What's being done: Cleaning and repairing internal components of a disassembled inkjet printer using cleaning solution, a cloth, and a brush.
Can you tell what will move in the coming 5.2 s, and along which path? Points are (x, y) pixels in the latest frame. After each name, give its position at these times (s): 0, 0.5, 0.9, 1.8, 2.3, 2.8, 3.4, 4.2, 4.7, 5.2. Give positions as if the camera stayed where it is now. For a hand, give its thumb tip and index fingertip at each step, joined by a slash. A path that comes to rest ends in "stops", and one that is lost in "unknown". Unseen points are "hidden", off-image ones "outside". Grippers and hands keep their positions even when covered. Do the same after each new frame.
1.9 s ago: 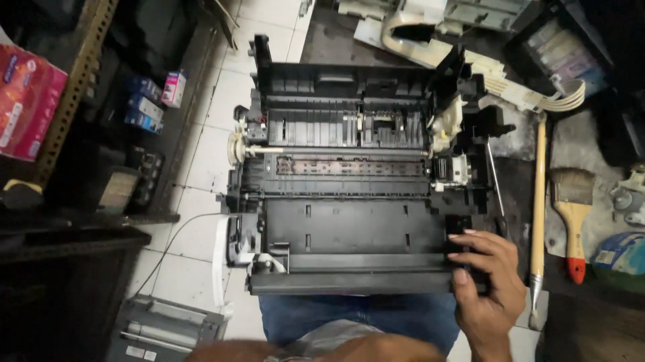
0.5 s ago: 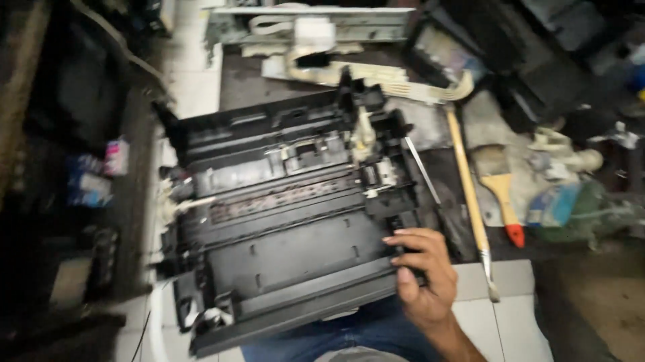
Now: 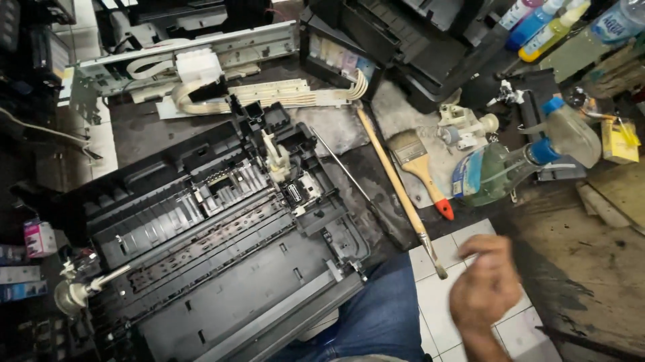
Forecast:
clear spray bottle with blue nozzle: (519, 163) (519, 163) (496, 159) (528, 229) (529, 263) (511, 261) (506, 256) (479, 135) (491, 140) (493, 142)
small white plastic roller holder: (459, 138) (459, 138) (459, 138) hidden hidden hidden (490, 145) (302, 177) (285, 215) (303, 217)
small grey rubber roller: (450, 135) (450, 135) (450, 135) hidden hidden hidden hidden hidden (284, 236) (306, 235)
right hand: (488, 259)/(463, 257) (512, 154)/(543, 140) (516, 147)/(525, 156) (581, 215)/(589, 210) (573, 242)/(573, 242) (544, 237)/(557, 216) (531, 229)/(533, 226) (496, 105)/(505, 106) (518, 138)/(566, 140) (318, 234)/(325, 192)

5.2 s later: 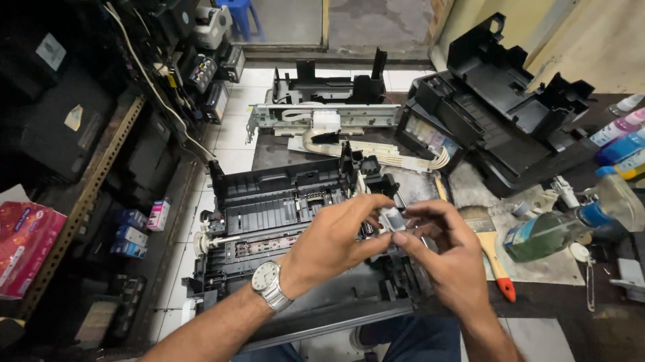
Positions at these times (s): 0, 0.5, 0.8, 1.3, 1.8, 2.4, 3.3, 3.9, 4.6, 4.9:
small white plastic roller holder: (390, 219) (392, 226) (393, 223) (389, 227) (409, 237) (469, 255) (526, 276) (499, 247) (488, 229) (471, 224)
small grey rubber roller: (396, 220) (399, 229) (402, 229) (407, 230) (423, 239) (483, 272) (558, 285) (521, 253) (527, 240) (548, 268)
left hand: (396, 243)/(391, 205) (400, 243)/(393, 218) (396, 238)/(388, 222) (394, 239)/(393, 217) (411, 254)/(422, 228) (455, 274)/(475, 254) (531, 284)/(545, 275) (501, 253)/(504, 249) (474, 233)/(488, 219) (463, 231)/(471, 217)
right hand: (397, 236)/(407, 211) (406, 226)/(395, 220) (399, 227)/(403, 218) (397, 245)/(408, 217) (414, 247)/(421, 223) (458, 280)/(475, 258) (531, 285)/(541, 276) (506, 256)/(513, 247) (526, 243)/(527, 237) (538, 274)/(552, 267)

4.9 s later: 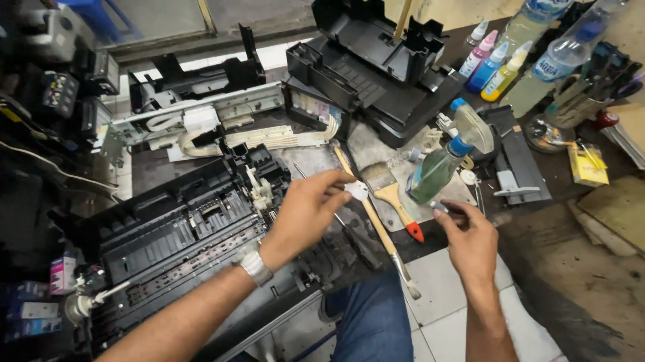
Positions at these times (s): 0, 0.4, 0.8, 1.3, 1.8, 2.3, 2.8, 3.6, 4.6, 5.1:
small white plastic roller holder: (357, 190) (343, 192) (332, 193) (338, 199) (361, 189) (352, 187) (358, 189) (359, 183) (360, 182) (338, 182)
small grey rubber roller: (438, 206) (417, 206) stops
long thin wooden brush: (375, 219) (375, 219) (375, 219) (365, 222) (483, 285) (475, 266) (477, 237) (504, 221) (495, 247) (413, 147)
left hand: (351, 200)/(355, 183) (337, 194)/(341, 179) (328, 196)/(339, 180) (337, 203)/(347, 179) (370, 209)/(370, 179) (358, 203)/(365, 175) (356, 201)/(368, 175) (359, 188)/(365, 168) (360, 178)/(368, 168) (329, 171)/(342, 161)
right hand: (435, 213)/(445, 202) (413, 213)/(428, 206) (392, 259)/(409, 259) (429, 279)/(429, 265) (404, 205)/(422, 204) (384, 200)/(404, 194) (387, 197)/(405, 194) (408, 190)/(422, 186) (384, 200)/(400, 196) (404, 218)/(424, 211)

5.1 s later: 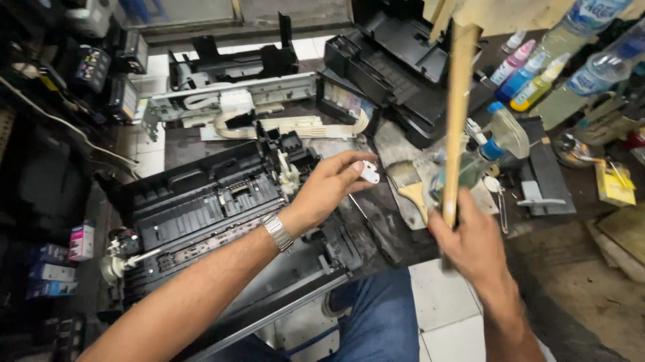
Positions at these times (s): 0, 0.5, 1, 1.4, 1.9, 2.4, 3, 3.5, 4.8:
small white plastic roller holder: (369, 173) (366, 188) (383, 189) (366, 162) (389, 158) (421, 177) (410, 176) (410, 178) (400, 186)
long thin wooden brush: (457, 141) (404, 213) (388, 198) stops
black rubber air blower: hidden hidden (540, 149) (532, 144) outside (436, 263) (430, 260) (417, 256) (441, 271)
left hand: (362, 161)/(374, 153) (359, 178)/(381, 170) (389, 192)/(391, 178) (360, 160)/(377, 145) (381, 151)/(402, 142) (413, 168)/(433, 158) (405, 168)/(421, 158) (403, 168)/(423, 161) (388, 191)/(431, 168)
right hand: (429, 215)/(448, 210) (405, 261)/(414, 259) (461, 223)/(465, 231) (516, 147)/(559, 133) outside (398, 223)/(396, 230) (396, 218)/(396, 226) (385, 216)/(381, 220) (393, 227)/(396, 238)

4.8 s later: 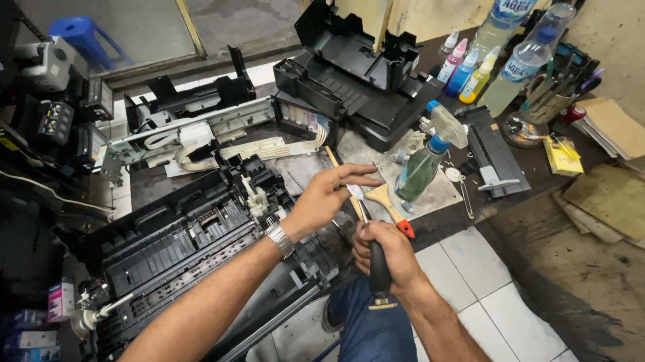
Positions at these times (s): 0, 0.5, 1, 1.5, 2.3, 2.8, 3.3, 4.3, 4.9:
small white plastic roller holder: (356, 191) (330, 177) (289, 198) (291, 204) (341, 231) (341, 223) (328, 216) (328, 210) (300, 240)
black rubber air blower: (379, 265) (460, 207) (476, 125) hidden hidden hidden hidden (477, 127) (477, 127)
white tissue: hidden hidden hidden outside hidden hidden outside (304, 247) (292, 242)
left hand: (346, 198)/(380, 170) (334, 181)/(340, 170) (296, 199)/(304, 194) (308, 208)/(304, 198) outside unknown
right hand: (357, 231)/(362, 241) (456, 184)/(441, 195) (474, 113)/(481, 114) (462, 197)/(458, 188) (341, 240)/(353, 223) (340, 237)/(351, 222) (327, 230)/(337, 210) (319, 222)/(341, 207) (303, 256)/(306, 226)

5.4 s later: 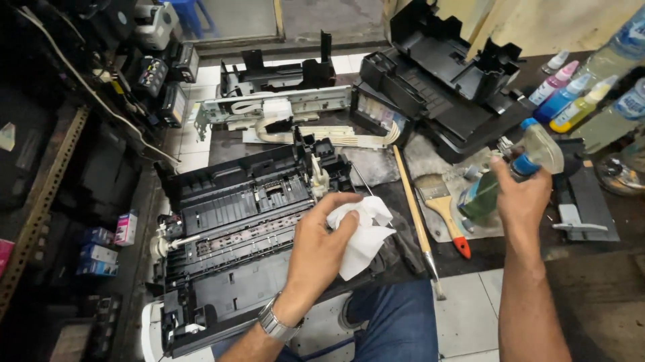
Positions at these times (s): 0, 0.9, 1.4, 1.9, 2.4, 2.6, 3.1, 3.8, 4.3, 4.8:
clear spray bottle with blue nozzle: (501, 183) (433, 277) (435, 275) (524, 235) (524, 165) (501, 170) (481, 173) stops
small white plastic roller holder: (373, 215) hidden hidden hidden hidden hidden hidden (394, 229) (394, 238) hidden
white tissue: (363, 233) (349, 211) (358, 213) (365, 212) (367, 212) (368, 211) (366, 215) (364, 224) (371, 212) (360, 220)
left hand: (354, 213)/(364, 199) (358, 236)/(366, 189) (360, 237)/(370, 192) (363, 236)/(368, 192) (364, 235)/(368, 191) (366, 236)/(371, 192) (366, 239)/(376, 191) (355, 237)/(351, 197) (375, 240)/(381, 230) (377, 245)/(380, 241)
right hand: (495, 158)/(515, 153) (385, 262)/(381, 230) (388, 260)/(390, 236) (502, 209)/(527, 183) (525, 131)/(537, 128) (502, 142)/(518, 131) (543, 191)/(584, 176) (391, 248)/(397, 214) (387, 253)/(394, 222) (382, 253)/(389, 229)

